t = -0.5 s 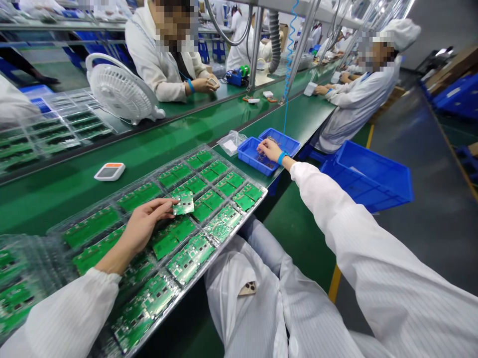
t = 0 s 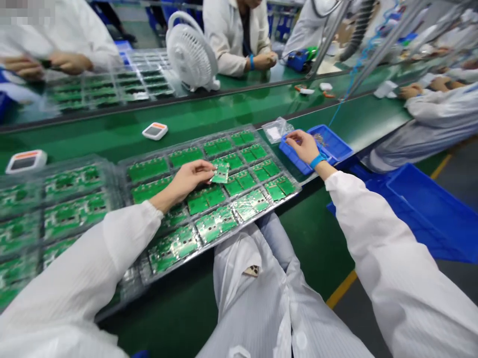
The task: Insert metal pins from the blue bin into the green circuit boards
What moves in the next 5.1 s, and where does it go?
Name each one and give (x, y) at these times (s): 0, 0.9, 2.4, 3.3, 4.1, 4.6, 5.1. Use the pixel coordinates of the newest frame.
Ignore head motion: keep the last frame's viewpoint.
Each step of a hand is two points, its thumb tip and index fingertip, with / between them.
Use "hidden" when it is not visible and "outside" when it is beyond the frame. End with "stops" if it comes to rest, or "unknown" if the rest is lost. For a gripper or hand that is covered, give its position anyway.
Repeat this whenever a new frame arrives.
small green circuit board: (220, 173) (209, 166) (209, 167) (206, 162) (204, 165) (202, 162) (206, 160)
small metal pin: (285, 138) (211, 157) (210, 160) hidden hidden (211, 157) (212, 156)
left hand: (218, 174)/(214, 171) (212, 165)/(208, 164) (212, 162)/(209, 167) (208, 162)/(207, 166) (210, 164)/(204, 166) (210, 167)/(198, 156) (213, 166)/(208, 159)
right hand: (283, 141)/(284, 139) (210, 157)/(210, 155) (209, 160)/(211, 161) (204, 166)/(210, 165) (206, 164)/(210, 165) (208, 158)/(213, 159) (208, 155)/(215, 158)

